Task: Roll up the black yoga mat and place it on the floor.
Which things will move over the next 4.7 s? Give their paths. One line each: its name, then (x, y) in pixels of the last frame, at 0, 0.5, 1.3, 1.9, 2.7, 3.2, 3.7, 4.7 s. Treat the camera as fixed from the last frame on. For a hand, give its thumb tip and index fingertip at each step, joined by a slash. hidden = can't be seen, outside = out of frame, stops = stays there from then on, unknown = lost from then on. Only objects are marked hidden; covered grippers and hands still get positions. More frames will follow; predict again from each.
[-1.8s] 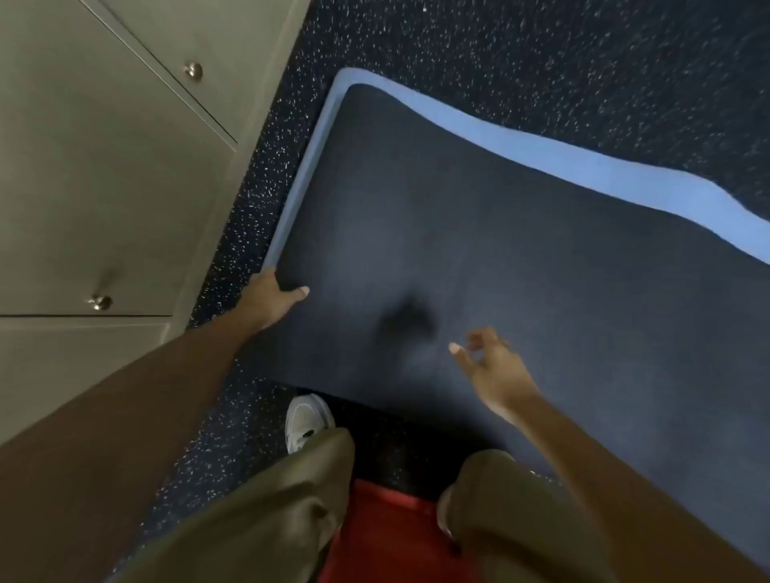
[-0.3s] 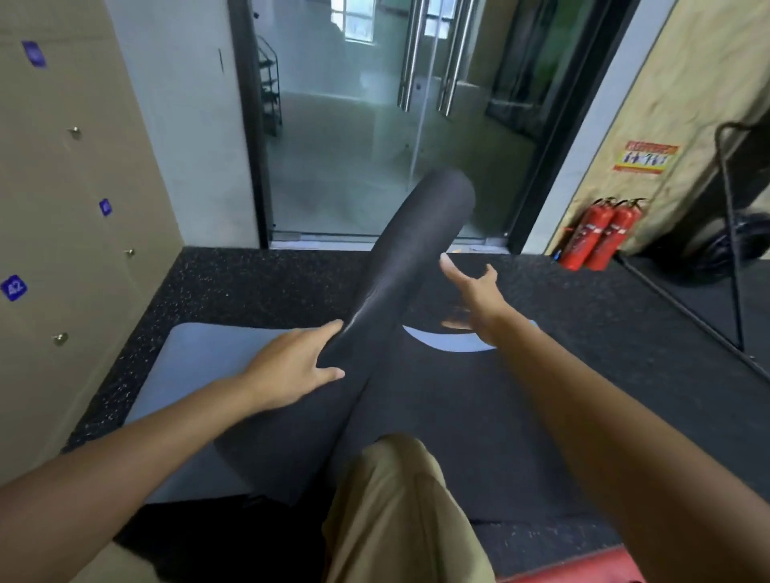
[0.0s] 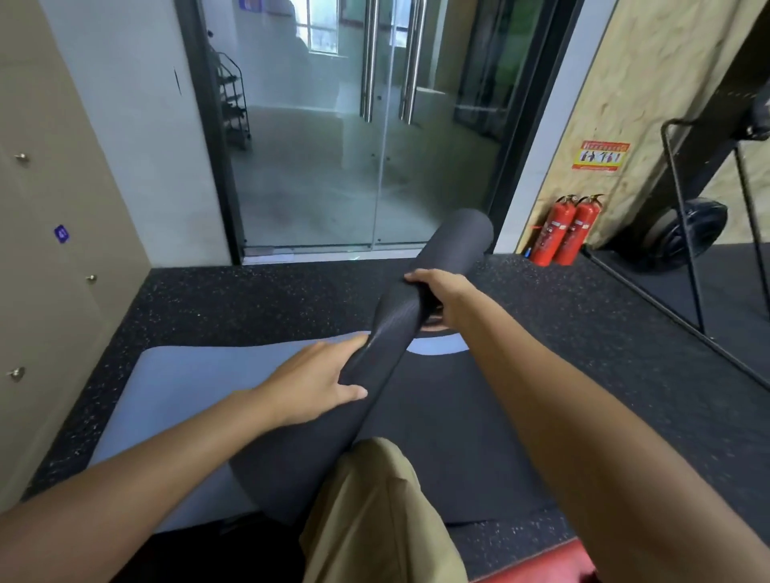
black yoga mat: (403, 373) (392, 246) outside (375, 310) (305, 406) (264, 392) (269, 368) (239, 105)
left hand: (369, 389)/(375, 335) (369, 216)/(343, 140) outside (242, 280)/(294, 196) (181, 449)/(207, 395) (31, 426)/outside outside/(72, 341) outside
right hand: (398, 277)/(420, 290) (393, 87)/(395, 52) outside (409, 217)/(435, 198) (374, 448)/(371, 410) (360, 398)/(354, 380) (356, 368)/(349, 352) (339, 181)/(333, 169)

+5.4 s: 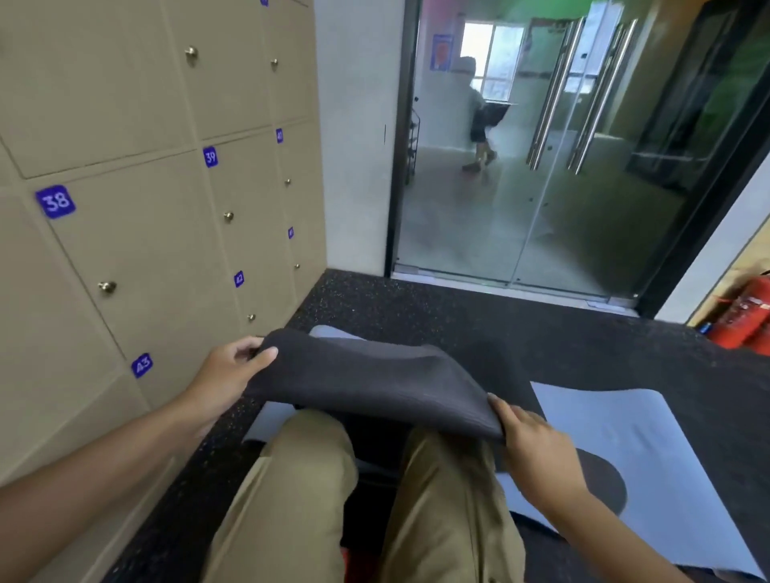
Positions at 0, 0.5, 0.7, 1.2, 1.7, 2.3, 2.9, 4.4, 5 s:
black yoga mat: (397, 385) (396, 485) (388, 495) (384, 582) outside outside outside (370, 546) (376, 526)
left hand: (274, 354)/(280, 352) (242, 452)/(233, 448) (272, 496)/(270, 483) outside outside outside outside outside outside
right hand: (515, 464)/(493, 407) outside/(438, 501) (426, 555)/(422, 486) outside outside outside outside outside outside

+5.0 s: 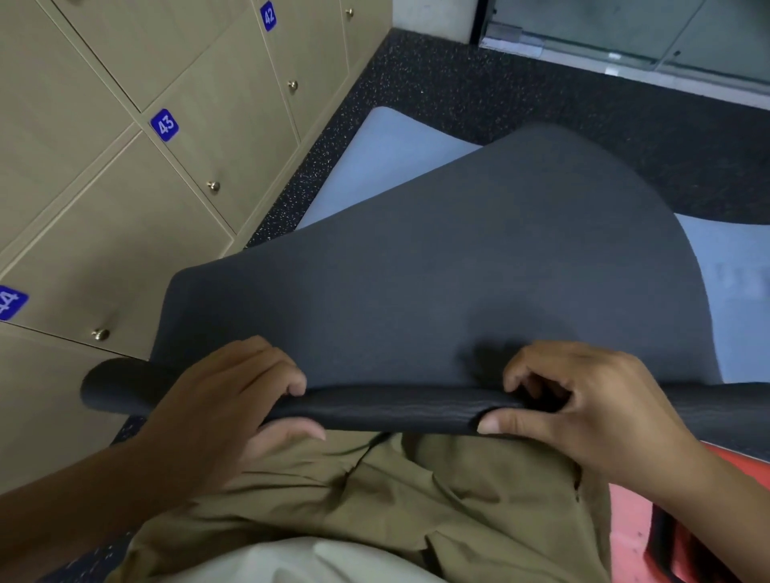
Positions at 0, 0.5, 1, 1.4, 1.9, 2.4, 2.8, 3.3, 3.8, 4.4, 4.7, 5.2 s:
black yoga mat: (433, 319) (418, 304) (406, 289) (421, 283) (422, 275) (426, 267) (435, 255) (434, 245) (439, 228) (436, 223) (441, 212) (446, 204)
left hand: (324, 423)/(292, 393) (314, 385)/(279, 379) (327, 373)/(295, 360) (336, 359)/(301, 353) (333, 315)/(325, 322) (350, 331)/(329, 307) (356, 290)/(334, 297) (382, 312)/(357, 264) (377, 257)/(359, 256) (398, 266)/(370, 219) (398, 238)/(382, 221) (404, 226)/(366, 193)
right hand: (487, 423)/(520, 395) (468, 400)/(508, 365) (462, 356)/(490, 342) (471, 345)/(501, 339) (470, 343)/(489, 315) (469, 302)/(487, 280) (468, 306)/(491, 275) (466, 267)/(486, 261) (501, 272)/(534, 231) (499, 221)/(522, 220) (485, 237)/(517, 209) (482, 209)/(507, 205)

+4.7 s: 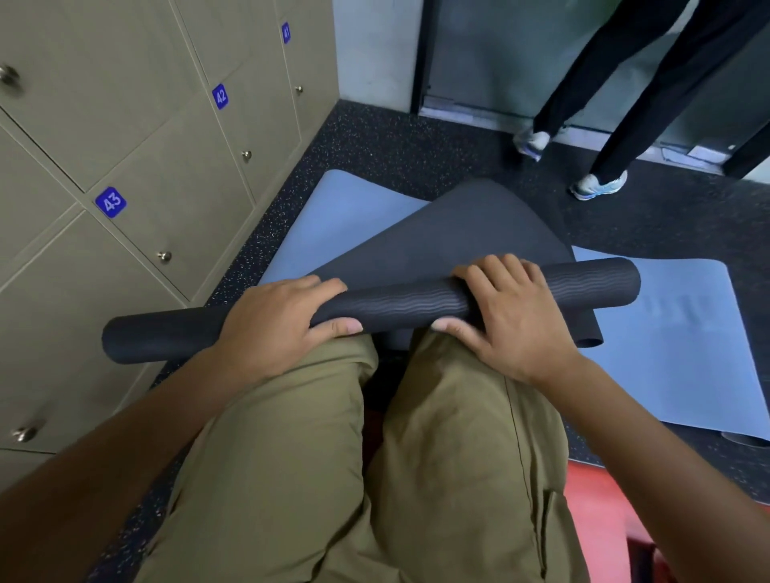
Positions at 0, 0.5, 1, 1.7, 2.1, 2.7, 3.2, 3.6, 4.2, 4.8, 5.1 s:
black yoga mat: (397, 288) (401, 280) (404, 269) (399, 256) (402, 252) (461, 224) (483, 454) (414, 524) (386, 474) (375, 402) (367, 362)
left hand: (358, 319)/(341, 298) (363, 304)/(324, 271) (375, 288)/(339, 273) (371, 294)/(334, 251) (368, 289)/(335, 267) (375, 265)/(341, 208) outside/(260, 425) outside/(259, 581) outside/(298, 500) (311, 517)/(316, 426) (303, 439)/(313, 410)
right hand: (440, 311)/(466, 280) (434, 285)/(458, 275) (430, 276)/(463, 271) (419, 243)/(445, 257) (416, 286)/(437, 244) (517, 266)/(568, 207) (581, 582)/(644, 423) outside/(523, 536) outside/(471, 507) (426, 475)/(437, 446) (405, 417)/(420, 396)

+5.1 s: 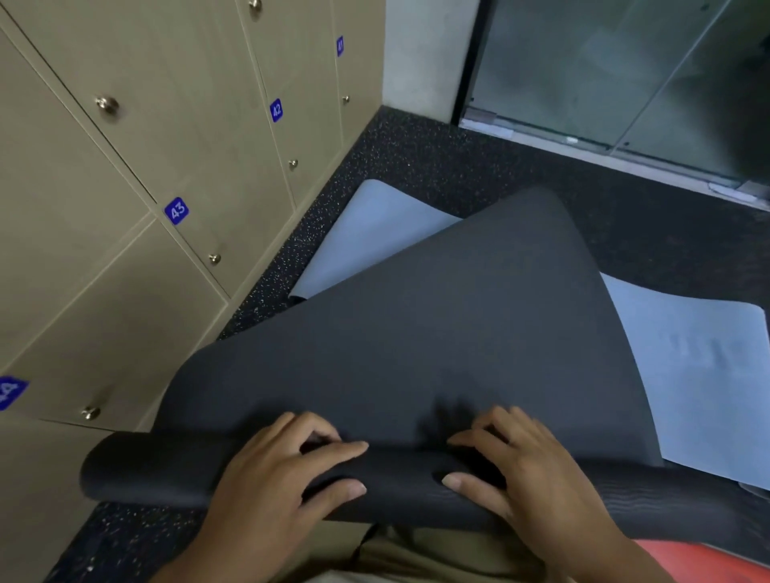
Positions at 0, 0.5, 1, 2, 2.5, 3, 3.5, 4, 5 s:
black yoga mat: (415, 409) (406, 369) (405, 358) (413, 334) (416, 323) (418, 307) (417, 294) (412, 288) (417, 277)
left hand: (364, 478)/(366, 445) (362, 388)/(352, 386) (360, 369)/(334, 388) (353, 331)/(342, 349) (363, 305)/(341, 334) (365, 292)/(349, 309) (373, 262)/(354, 291) (372, 273)/(348, 278) (385, 314)/(367, 254)
right hand: (447, 464)/(457, 440) (451, 378)/(464, 404) (433, 352)/(448, 367) (442, 314)/(458, 338) (457, 313)/(464, 337) (438, 277)/(461, 308) (461, 273)/(475, 303) (442, 254)/(465, 287) (444, 247)/(472, 283)

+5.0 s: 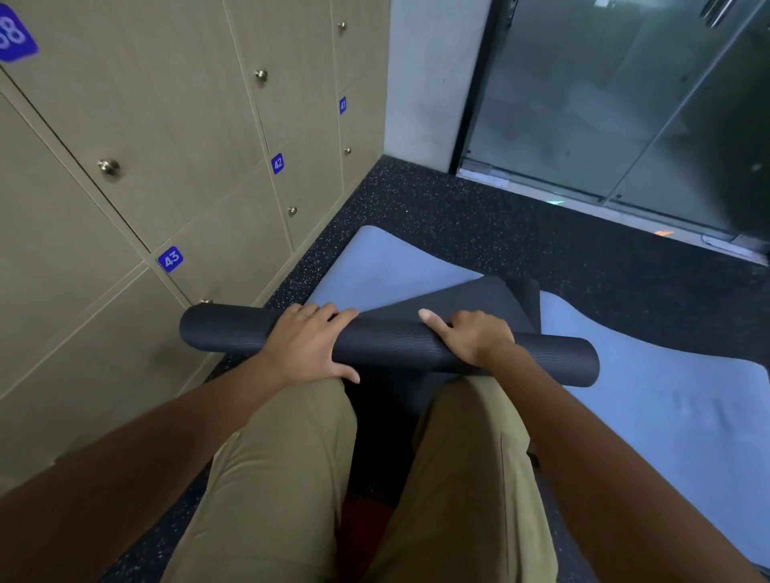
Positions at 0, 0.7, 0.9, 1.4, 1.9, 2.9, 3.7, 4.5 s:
black yoga mat: (397, 341) (409, 285) (423, 211) (481, 210) outside outside (394, 581) (402, 530)
left hand: (363, 380)/(349, 315) (376, 287)/(363, 235) (391, 206)/(366, 145) (425, 207)/(383, 84) outside/(307, 558) outside outside/(340, 562) (334, 558)/(354, 495)
right hand: (424, 313)/(454, 347) (468, 294)/(476, 233) (508, 226)/(532, 153) (652, 237)/(733, 91) outside outside outside/(453, 559) (468, 559)/(473, 521)

